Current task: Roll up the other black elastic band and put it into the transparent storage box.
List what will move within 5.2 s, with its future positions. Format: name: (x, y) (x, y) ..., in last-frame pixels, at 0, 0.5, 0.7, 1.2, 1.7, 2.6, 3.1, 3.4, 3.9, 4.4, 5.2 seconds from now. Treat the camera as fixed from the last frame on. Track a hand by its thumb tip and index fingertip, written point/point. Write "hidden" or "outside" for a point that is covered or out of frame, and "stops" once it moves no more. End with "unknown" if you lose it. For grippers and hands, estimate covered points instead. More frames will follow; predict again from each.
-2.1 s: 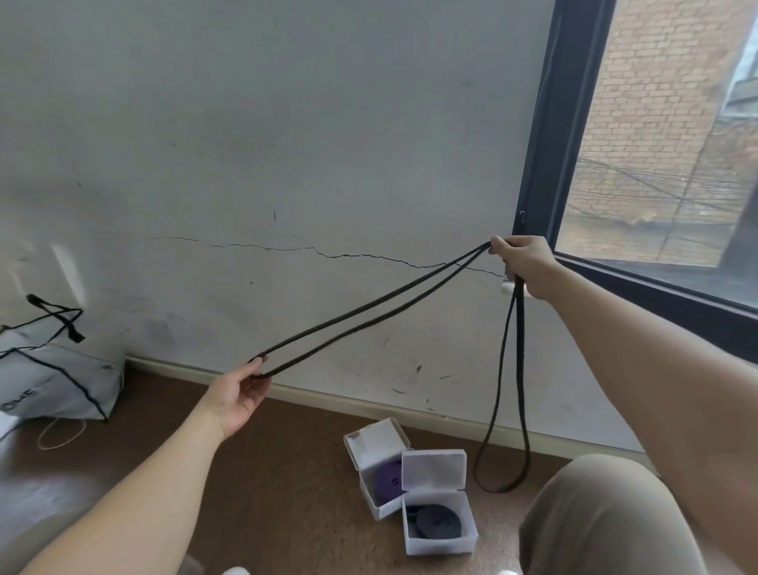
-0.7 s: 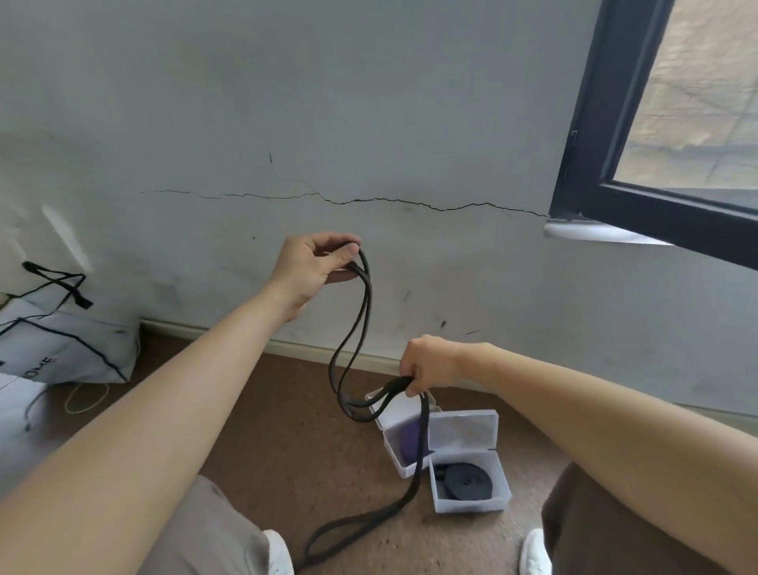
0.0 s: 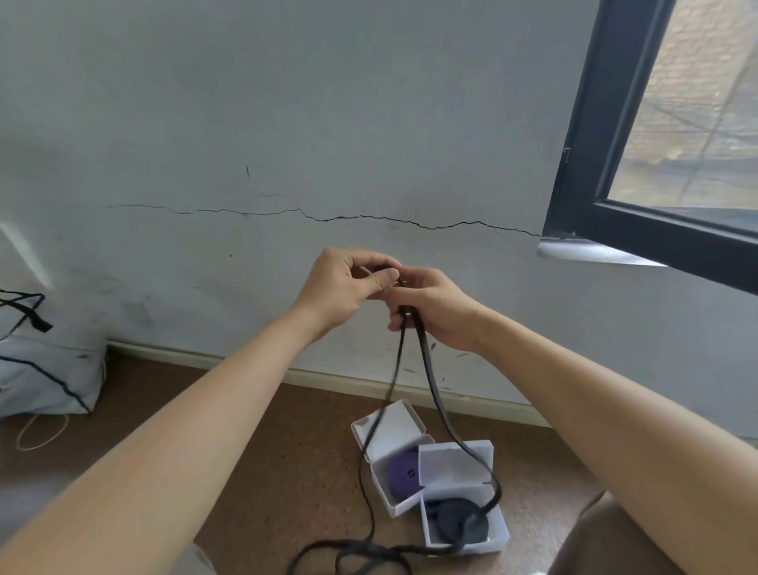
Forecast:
black elastic band: (432, 385) (432, 379) (437, 375) (450, 382) (419, 356) (430, 375) (423, 344) (408, 348) (440, 371) (428, 373) (417, 330)
left hand: (392, 274)/(397, 268) (391, 283)/(397, 274) (387, 298)/(403, 278) (398, 302)/(401, 288) (393, 266)/(394, 255) (405, 306)/(413, 281) (407, 272)/(398, 254) (404, 266)/(397, 253) (417, 336)/(418, 294) (419, 340)/(425, 317) (397, 268)/(379, 250)
right hand: (378, 296)/(370, 288) (394, 292)/(395, 306) (403, 295)/(406, 314) (411, 302)/(399, 313) (400, 272)/(393, 275) (401, 301)/(393, 305) (404, 270)/(390, 278) (405, 265)/(393, 273) (414, 327)/(409, 334) (404, 334)/(403, 336) (405, 279)/(388, 284)

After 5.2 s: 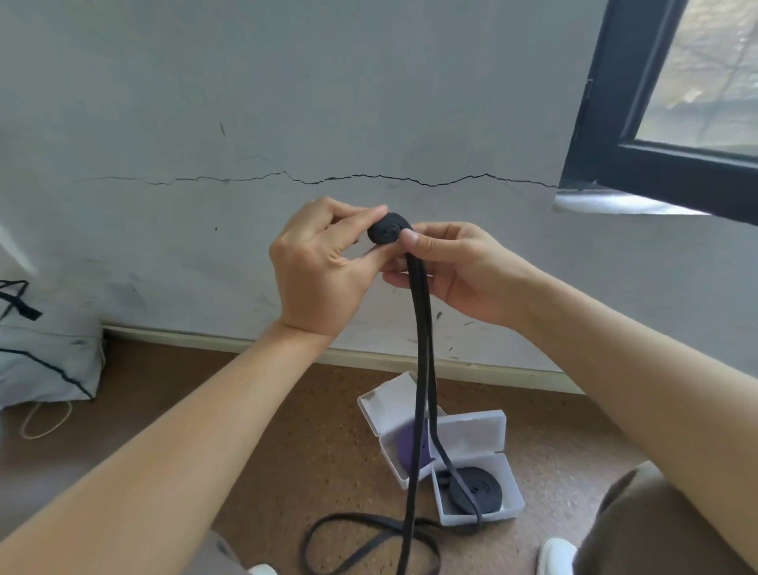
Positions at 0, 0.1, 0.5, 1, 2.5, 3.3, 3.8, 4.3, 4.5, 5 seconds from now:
black elastic band: (422, 302) (418, 301) (428, 293) (444, 296) (399, 285) (399, 228) (402, 311) (400, 274) (400, 255) (403, 292)
left hand: (395, 229)/(372, 208) (393, 230)/(371, 208) (411, 251)/(386, 226) (395, 269)/(398, 247) (397, 302)/(394, 287) (397, 235)/(397, 234) (406, 318)/(401, 309) (392, 273)/(396, 262) (389, 253)/(394, 243) (407, 298)/(407, 283)
right hand: (404, 242)/(385, 249) (400, 241)/(381, 248) (402, 251)/(396, 261) (411, 269)/(408, 266) (407, 288)/(398, 276) (408, 244)/(400, 242) (409, 315)/(401, 314) (414, 284)/(409, 273) (413, 263)/(408, 258) (412, 296)/(408, 289)

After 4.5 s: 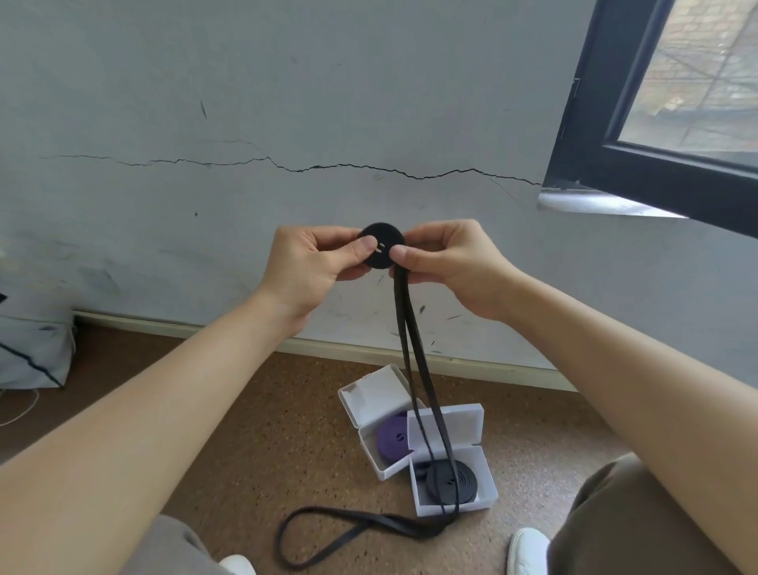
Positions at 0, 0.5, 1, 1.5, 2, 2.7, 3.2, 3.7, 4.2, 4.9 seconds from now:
black elastic band: (381, 245) (384, 284) (380, 286) (386, 223) (382, 293) (383, 235) (389, 256) (380, 295) (380, 243) (390, 257)
left hand: (370, 244)/(375, 233) (387, 289)/(388, 274) (374, 291)/(376, 273) (376, 231)/(379, 222) (387, 297)/(386, 280) (373, 230)/(376, 224) (378, 261)/(375, 252) (375, 293)/(374, 283) (367, 241)/(366, 236) (380, 264)/(378, 254)
right hand: (394, 255)/(389, 249) (393, 288)/(390, 281) (390, 295)/(385, 280) (399, 236)/(395, 230) (390, 295)/(386, 292) (398, 245)/(393, 239) (403, 269)/(396, 262) (394, 298)/(390, 296) (396, 255)/(384, 252) (408, 260)/(400, 259)

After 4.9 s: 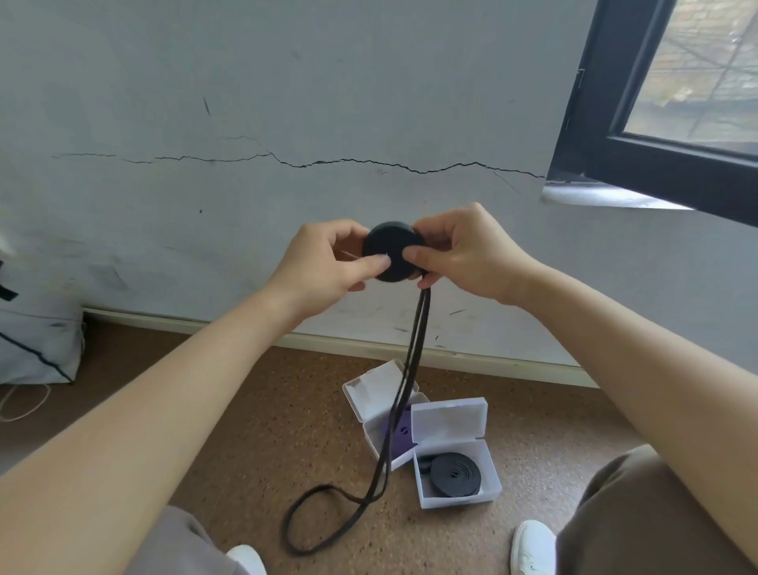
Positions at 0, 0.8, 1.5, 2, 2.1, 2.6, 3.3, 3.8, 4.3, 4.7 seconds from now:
black elastic band: (393, 251) (388, 260) (397, 281) (383, 271) (383, 260) (385, 243) (377, 308) (374, 270) (377, 219) (382, 270)
left hand: (384, 258)/(382, 248) (379, 246)/(380, 237) (381, 275)/(381, 260) (368, 261)/(369, 254) (363, 249)/(364, 243) (359, 240)/(365, 241) (383, 292)/(375, 289) (364, 252)/(362, 251) (347, 203)/(360, 213) (372, 252)/(374, 232)
right hand: (411, 254)/(404, 253) (402, 269)/(392, 261) (412, 280)/(405, 276) (403, 281)/(396, 274) (403, 277)/(395, 270) (408, 251)/(397, 250) (394, 300)/(401, 310) (400, 288)/(395, 279) (398, 231)/(386, 227) (401, 273)/(398, 272)

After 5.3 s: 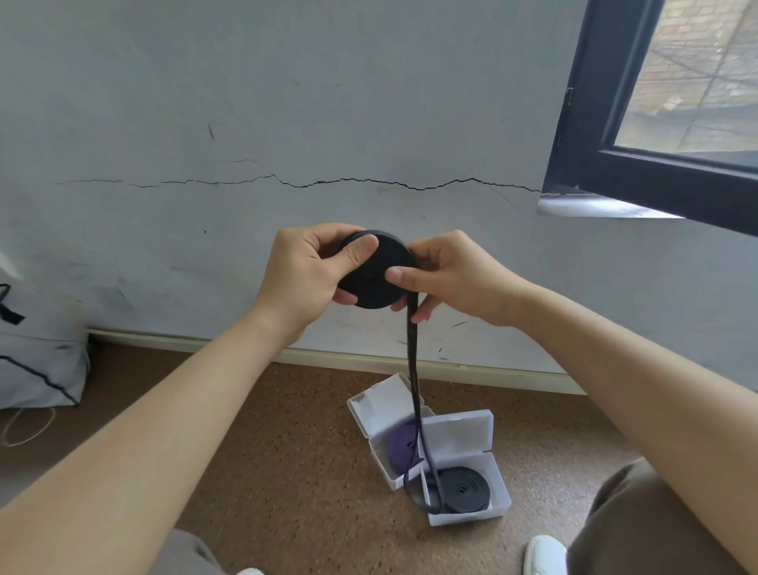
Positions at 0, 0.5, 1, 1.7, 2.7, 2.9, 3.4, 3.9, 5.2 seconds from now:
black elastic band: (374, 269) (378, 240) (381, 303) (372, 273) (378, 317) (379, 294) (370, 253) (390, 320) (385, 255)
left hand: (370, 236)/(374, 235) (349, 213)/(368, 219) (378, 295)/(375, 286) (359, 255)/(357, 249) (394, 297)/(388, 291) (377, 268)/(379, 262) (347, 224)/(349, 222) (398, 309)/(403, 289) (369, 254)/(375, 254)
right hand: (391, 273)/(383, 277) (400, 234)/(382, 239) (392, 295)/(392, 300) (405, 276)/(397, 272) (402, 309)/(400, 311) (402, 300)/(396, 297) (394, 263)/(380, 260) (407, 310)/(406, 314) (416, 257)/(402, 255)

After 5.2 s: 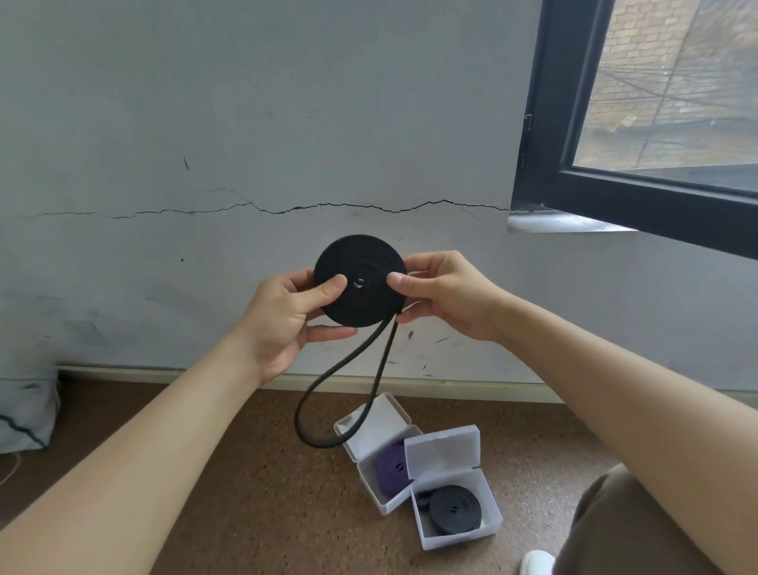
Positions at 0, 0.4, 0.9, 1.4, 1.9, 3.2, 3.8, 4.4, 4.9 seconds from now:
black elastic band: (360, 281) (374, 338) (361, 316) (354, 284) (371, 314) (347, 299) (358, 304) (385, 362) (432, 373)
left hand: (343, 281)/(351, 280) (371, 326)/(371, 312) (346, 296)/(351, 283) (327, 269)/(328, 258) (340, 301)/(342, 294) (322, 266)/(321, 261) (326, 287)/(328, 296) (370, 338)/(378, 322) (413, 354)/(411, 337)
right hand: (390, 282)/(377, 280) (395, 322)/(392, 326) (389, 312)/(379, 304) (394, 294)/(383, 295) (403, 308)/(394, 308) (386, 311)/(377, 309) (393, 310)/(384, 308) (408, 328)/(420, 322) (459, 383)/(453, 334)

